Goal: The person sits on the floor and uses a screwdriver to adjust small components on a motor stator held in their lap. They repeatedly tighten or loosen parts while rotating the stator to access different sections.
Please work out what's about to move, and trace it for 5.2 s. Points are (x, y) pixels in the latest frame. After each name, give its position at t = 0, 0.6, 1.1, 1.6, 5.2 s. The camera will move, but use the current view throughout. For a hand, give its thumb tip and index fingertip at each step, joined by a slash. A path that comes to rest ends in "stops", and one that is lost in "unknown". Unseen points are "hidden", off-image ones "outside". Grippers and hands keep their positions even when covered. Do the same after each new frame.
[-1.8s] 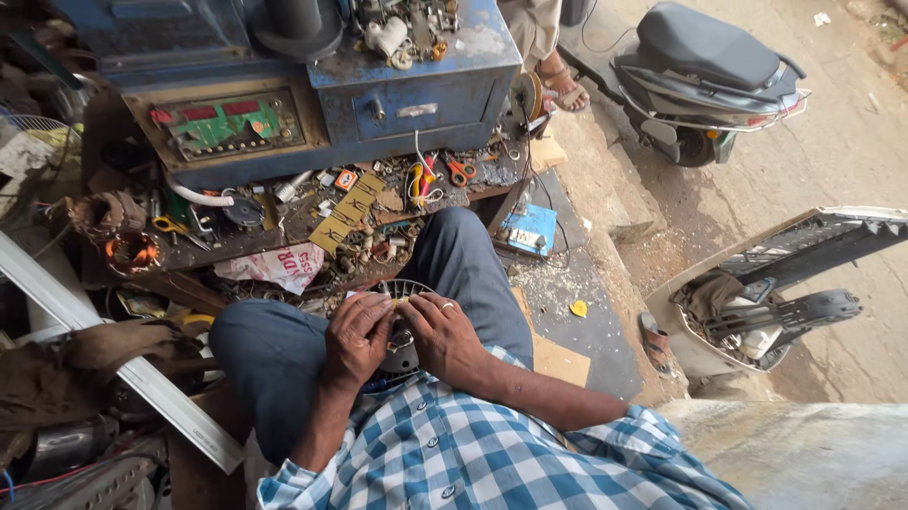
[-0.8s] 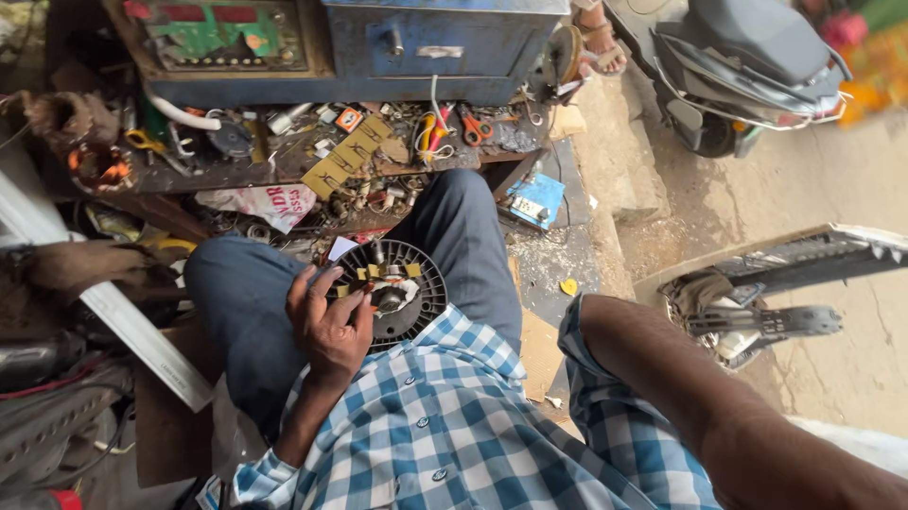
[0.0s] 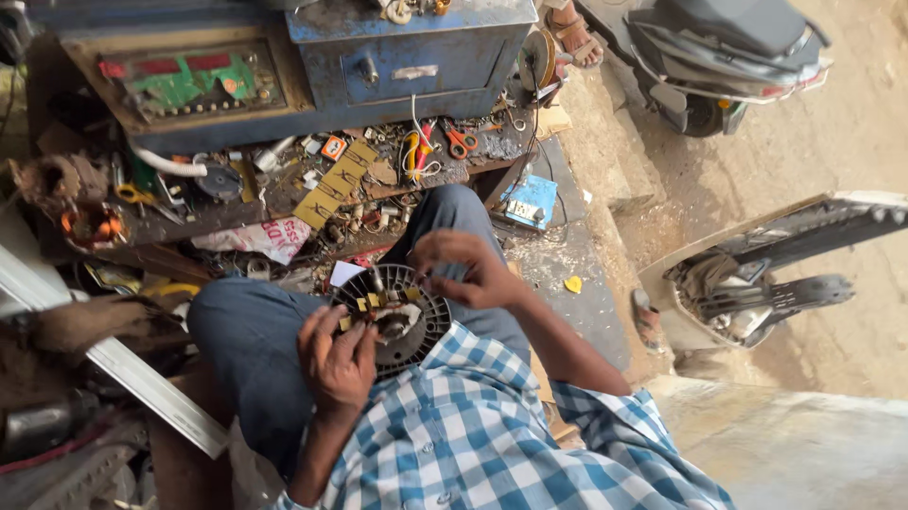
motor stator with copper coils, yellow tabs and shaft: (386, 312) (392, 324) (393, 314) (395, 318) (405, 321)
left hand: (373, 327)/(360, 325) (375, 338)/(366, 339) (374, 340)/(367, 328) (377, 340)/(370, 331) (411, 295)/(399, 288)
right hand: (420, 286)/(409, 278) (414, 315)/(391, 307) (413, 301)/(404, 298) (421, 300)/(412, 296) (421, 263)/(425, 263)

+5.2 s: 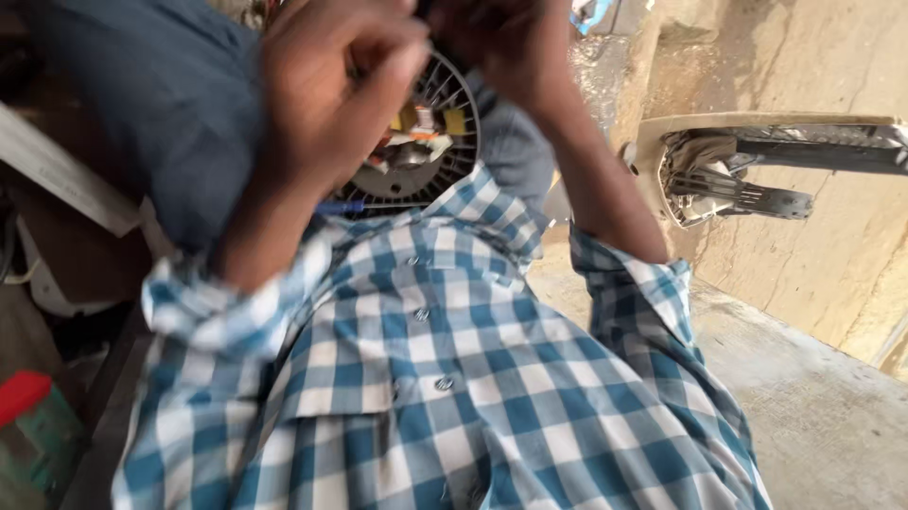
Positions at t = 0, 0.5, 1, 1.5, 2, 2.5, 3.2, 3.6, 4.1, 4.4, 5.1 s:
motor stator with copper coils, yellow tabs and shaft: (416, 132) (427, 130) (409, 130) (411, 141) (389, 133) (414, 139) (396, 138) (415, 128) (387, 107) (404, 102) (395, 111)
left hand: (434, 96)/(420, 76) (414, 130)/(404, 129) (421, 141)/(414, 132) (415, 82)/(417, 76) (418, 98)/(415, 88) (418, 158)/(413, 148) (383, 87)/(379, 79) (419, 159)/(401, 155) (401, 125)/(393, 36) (413, 125)/(425, 89) (386, 116)/(384, 101)
right hand: (449, 37)/(455, 38) (446, 61)/(453, 49) (457, 140)/(460, 127) (446, 176)/(455, 167) (431, 155)/(444, 142) (459, 211)/(466, 197) (428, 191)/(429, 184) (453, 69)/(463, 64) (394, 36)/(393, 16) (393, 30)/(392, 4) (400, 26)/(404, 15)

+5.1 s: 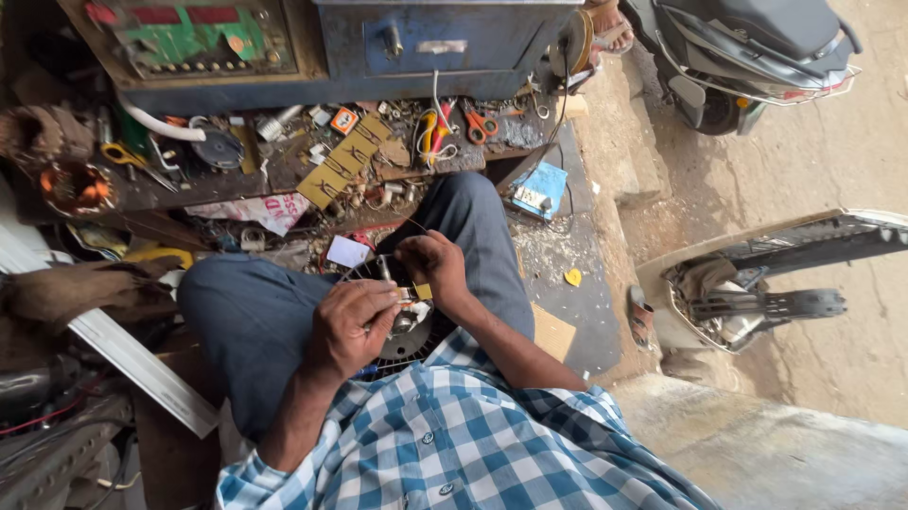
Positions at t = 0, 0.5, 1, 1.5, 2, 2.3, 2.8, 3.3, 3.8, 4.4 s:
left hand: (395, 305)/(391, 296) (410, 275)/(398, 267) (390, 295)/(391, 289) (411, 301)/(417, 294) (411, 298)/(417, 298) (403, 329)/(394, 336) unknown
right hand: (401, 251)/(402, 244) (423, 261)/(426, 254) (424, 255)/(427, 252) (454, 276)/(454, 272) (429, 345)/(439, 336) (448, 269)/(447, 270) (439, 342)/(447, 335) (430, 312)/(433, 308) (430, 271)/(436, 267) (438, 251)/(440, 249)

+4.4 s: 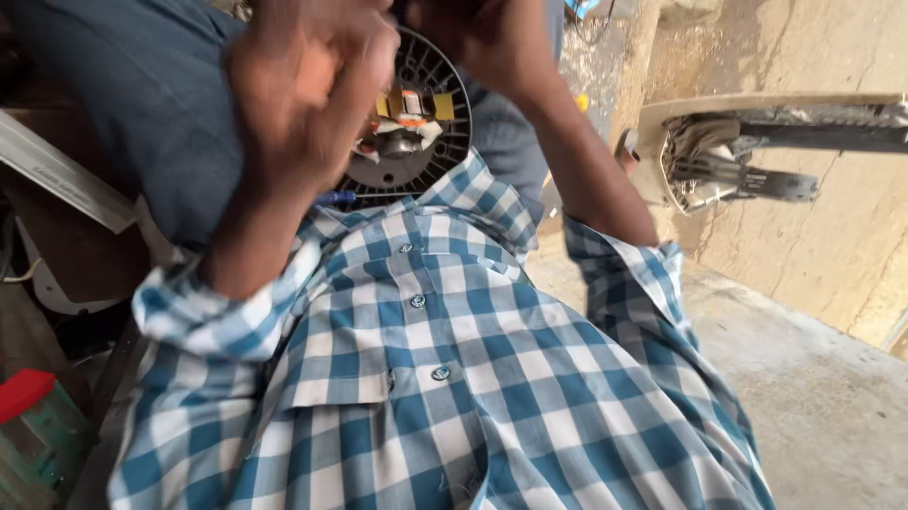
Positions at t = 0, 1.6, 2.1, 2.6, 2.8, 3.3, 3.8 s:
left hand: (392, 92)/(382, 91) (386, 85)/(380, 71) (388, 62)/(387, 54) (386, 67)/(387, 60) (396, 82)/(393, 78) (402, 58)/(400, 50) (411, 45)/(387, 51)
right hand: (442, 26)/(446, 24) (459, 155)/(454, 141) (435, 148)/(440, 137) (434, 98)/(447, 70) (444, 150)/(447, 139) (438, 143)/(439, 133) (428, 44)/(429, 36)

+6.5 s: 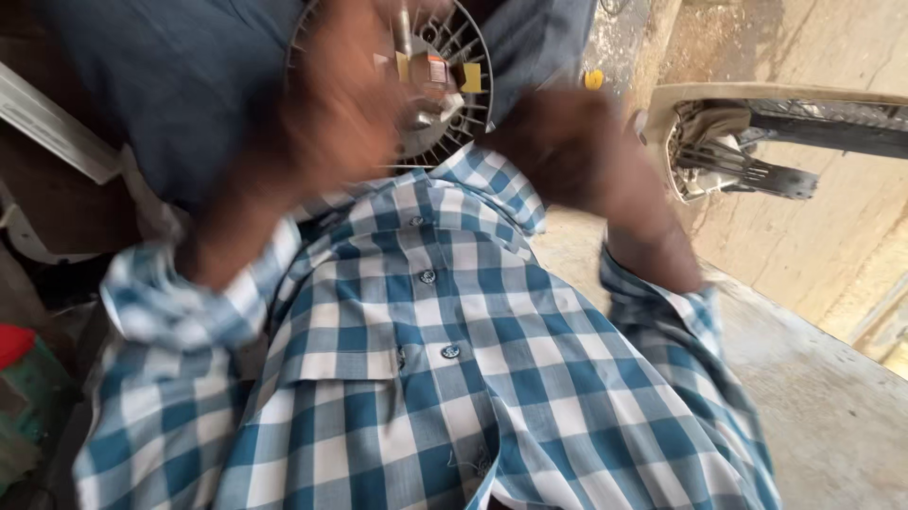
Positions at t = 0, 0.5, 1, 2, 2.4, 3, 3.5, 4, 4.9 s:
motor stator with copper coils, yellow tabs and shaft: (426, 88) (402, 85) (397, 78) (417, 126) (428, 167) (411, 138) (413, 98) (421, 152) (399, 79)
thin copper wire: hidden hidden hidden hidden (447, 121) (427, 129) (422, 112) (415, 94) hidden
left hand: (399, 74)/(397, 52) (390, 4)/outside (407, 34)/(406, 18) (420, 160)/(419, 140) (441, 200)/(424, 166) (373, 152)/(354, 50) (397, 126)/(379, 54) (394, 180)/(379, 127) (379, 92)/(382, 14)
right hand: (475, 123)/(489, 119) (463, 122)/(467, 108) (465, 48)/(464, 46) (472, 45)/(475, 51) (463, 57)/(463, 66) (442, 5)/(440, 10) (481, 115)/(477, 85) (470, 159)/(469, 131) (465, 69)/(456, 36)

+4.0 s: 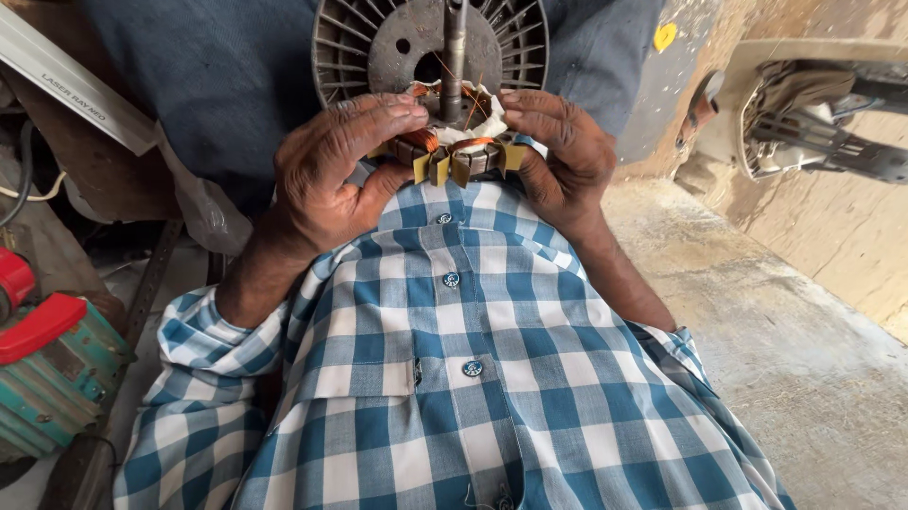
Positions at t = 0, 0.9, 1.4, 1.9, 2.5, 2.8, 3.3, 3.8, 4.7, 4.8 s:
motor stator with copper coils, yellow tabs and shaft: (454, 139) (431, 55) (442, 50) (435, 52) (445, 35) (442, 27) (421, 31) stops
thin copper wire: (450, 71) hidden hidden hidden hidden outside hidden hidden hidden hidden
left hand: (423, 169)/(405, 114) (409, 68)/outside (432, 45)/(429, 24) outside (425, 40)/(455, 33) (416, 87)/(445, 57) (333, 25)/outside outside outside outside
right hand: (509, 146)/(511, 113) (509, 43)/(500, 3) (484, 24)/outside outside (490, 129)/(488, 118) (509, 46)/(502, 31) outside outside outside outside

